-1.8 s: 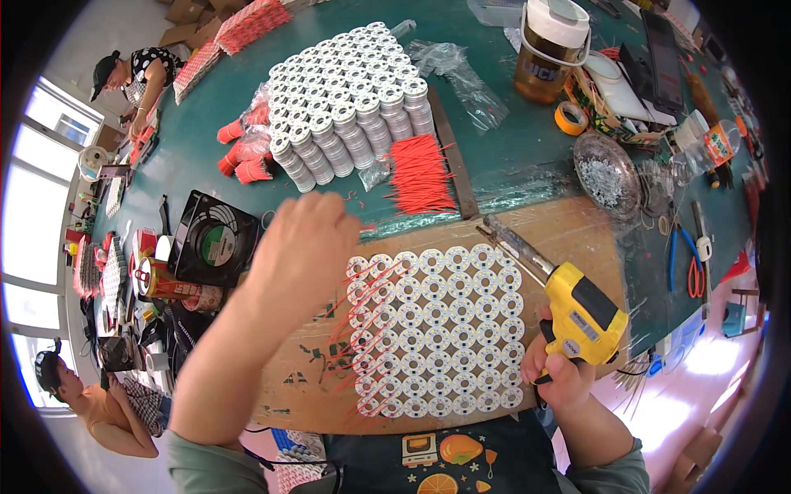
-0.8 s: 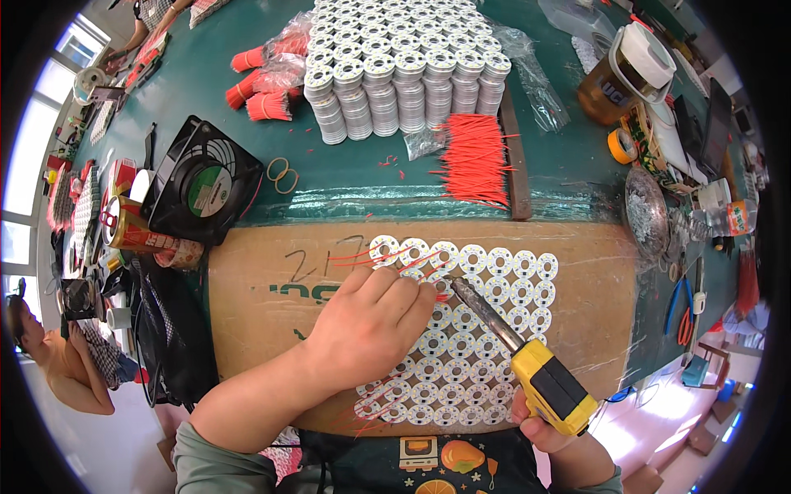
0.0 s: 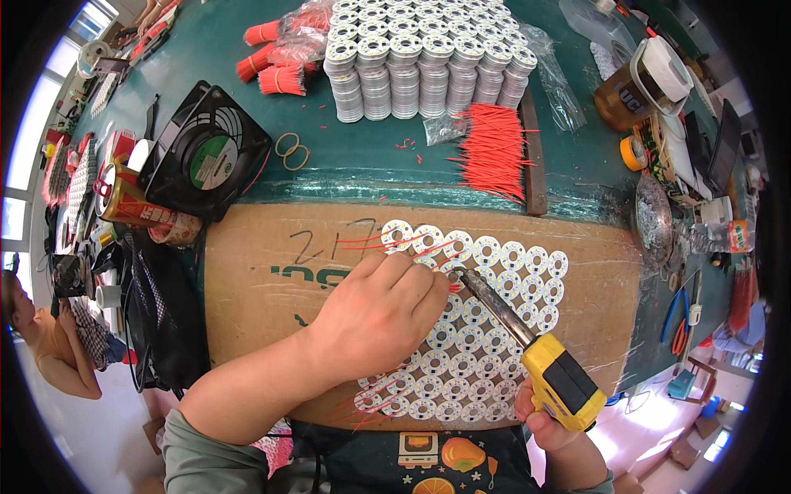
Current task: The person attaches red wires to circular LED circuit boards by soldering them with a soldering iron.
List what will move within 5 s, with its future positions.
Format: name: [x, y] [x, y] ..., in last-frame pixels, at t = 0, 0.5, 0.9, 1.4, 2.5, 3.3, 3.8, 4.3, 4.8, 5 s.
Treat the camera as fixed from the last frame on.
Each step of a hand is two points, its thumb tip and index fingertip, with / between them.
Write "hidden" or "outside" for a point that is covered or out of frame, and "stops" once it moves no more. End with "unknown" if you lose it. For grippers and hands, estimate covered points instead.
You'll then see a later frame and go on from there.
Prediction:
yellow soldering gun: [554, 370] [551, 370] [555, 371] [552, 365] [552, 364] [552, 386] [548, 382] stops
right hand: [516, 417]/[521, 405] [512, 414]/[517, 406] [517, 414]/[520, 400] [517, 410]/[519, 390] [516, 417]/[523, 366] [513, 430]/[521, 418] [512, 423]/[520, 413] stops

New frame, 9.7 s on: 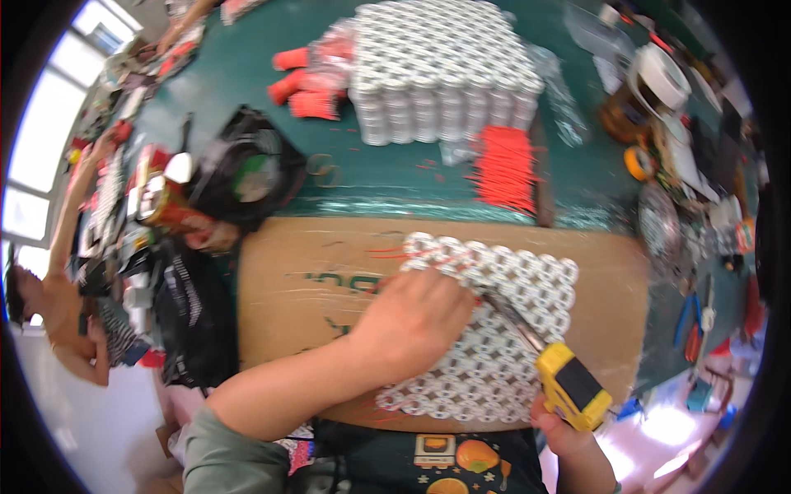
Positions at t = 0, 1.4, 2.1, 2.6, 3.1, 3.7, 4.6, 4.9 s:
yellow soldering gun: [565, 377] [568, 407] [560, 406] [561, 402] stops
small bunch of red wires: hidden [470, 330] [468, 316] stops
right hand: [532, 421]/[538, 412] [528, 452]/[537, 426] [520, 453]/[531, 432] [524, 447]/[532, 435] [521, 447]/[532, 436] [521, 442]/[532, 433] stops

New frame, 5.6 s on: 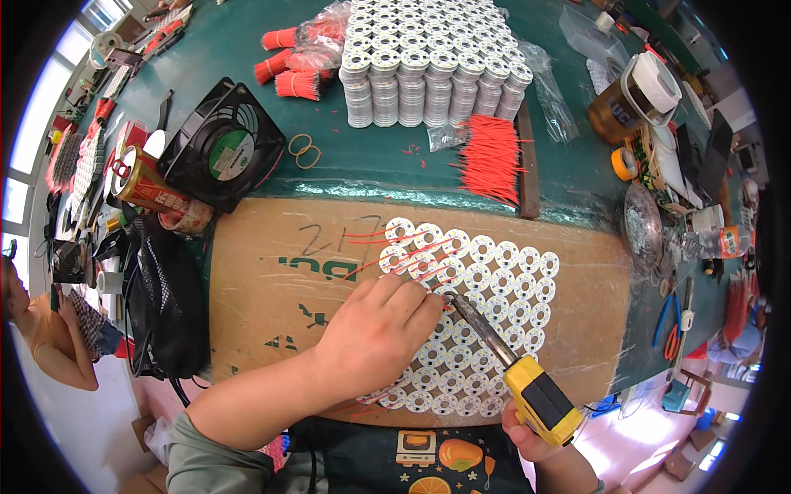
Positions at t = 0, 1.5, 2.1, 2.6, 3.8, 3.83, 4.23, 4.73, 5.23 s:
yellow soldering gun: [534, 390] [543, 405] [540, 403] [539, 404] [538, 402] [538, 402] [538, 402] [546, 401] [538, 425]
small bunch of red wires: [449, 308] [452, 318] [452, 318] [452, 318] [451, 317] [451, 316] [451, 316] [450, 316] [444, 337]
red wire: [436, 288] [434, 298] [435, 299] [435, 299] [436, 297] [436, 297] [435, 297] [436, 297] [425, 302]
left hand: [412, 326]/[434, 303] [424, 338]/[439, 314] [422, 337]/[438, 313] [419, 336]/[439, 314] [420, 335]/[437, 313] [420, 335]/[436, 313] [422, 334]/[436, 314] [422, 334]/[438, 314] [406, 357]/[431, 331]
right hand: [495, 432]/[507, 422] [503, 444]/[512, 433] [500, 444]/[513, 434] [498, 442]/[514, 435] [498, 444]/[513, 434] [498, 444]/[513, 434] [498, 443]/[512, 435] [506, 443]/[514, 429] [502, 463]/[504, 445]

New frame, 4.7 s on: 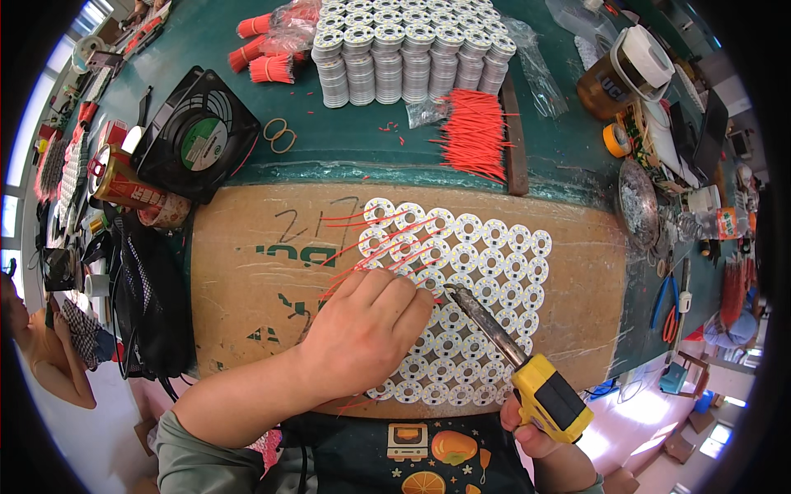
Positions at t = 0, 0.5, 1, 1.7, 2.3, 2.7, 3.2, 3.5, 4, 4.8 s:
yellow soldering gun: [543, 388] [535, 413] [528, 410] [527, 410] [528, 408] [529, 408] [528, 406] [532, 405] [536, 413] [528, 415]
small bunch of red wires: [438, 301] [431, 323] [418, 319] [424, 316] [425, 316] [425, 316] [425, 316] [424, 316] [420, 314] [429, 339]
red wire: [421, 282] [406, 289] stops
left hand: [409, 321]/[425, 299] [392, 346]/[417, 317] [392, 341]/[407, 311] [386, 338]/[408, 314] [389, 339]/[409, 315] [390, 340]/[409, 314] [389, 339]/[409, 315] [392, 338]/[410, 314] [390, 334]/[405, 313] [387, 354]/[414, 333]
right hand: [503, 432]/[511, 417] [499, 453]/[501, 434] [493, 447]/[500, 436] [486, 444]/[498, 436] [487, 442]/[500, 440] [487, 442]/[500, 441] [487, 441]/[499, 439] [487, 441]/[496, 436] [495, 448]/[500, 435] [488, 449]/[495, 442]

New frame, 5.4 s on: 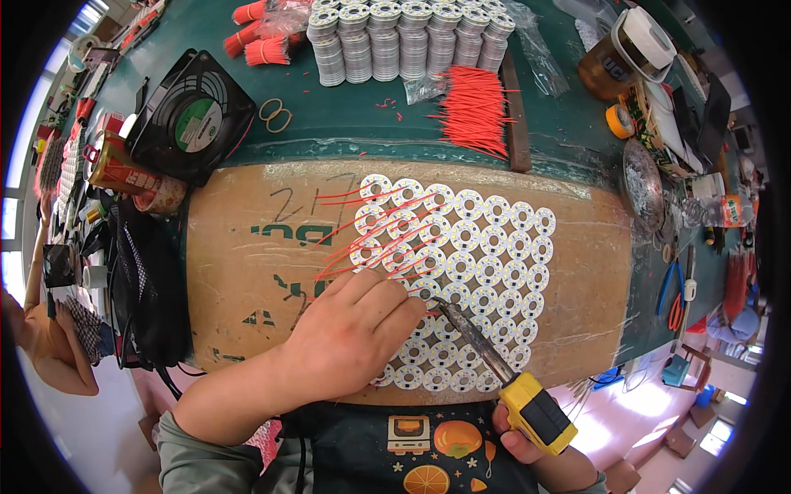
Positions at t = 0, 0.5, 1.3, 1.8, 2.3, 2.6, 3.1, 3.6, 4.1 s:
yellow soldering gun: [529, 404] [532, 403] [535, 401] [542, 398] [538, 390] [542, 389] [542, 385] [548, 391] [544, 398]
right hand: [492, 436]/[500, 428] [489, 436]/[503, 433] [493, 435]/[506, 429] [502, 437]/[507, 429] [505, 428]/[506, 424] [516, 430]/[508, 425] [517, 424]/[507, 422] [519, 443]/[506, 386] [515, 447]/[504, 415]

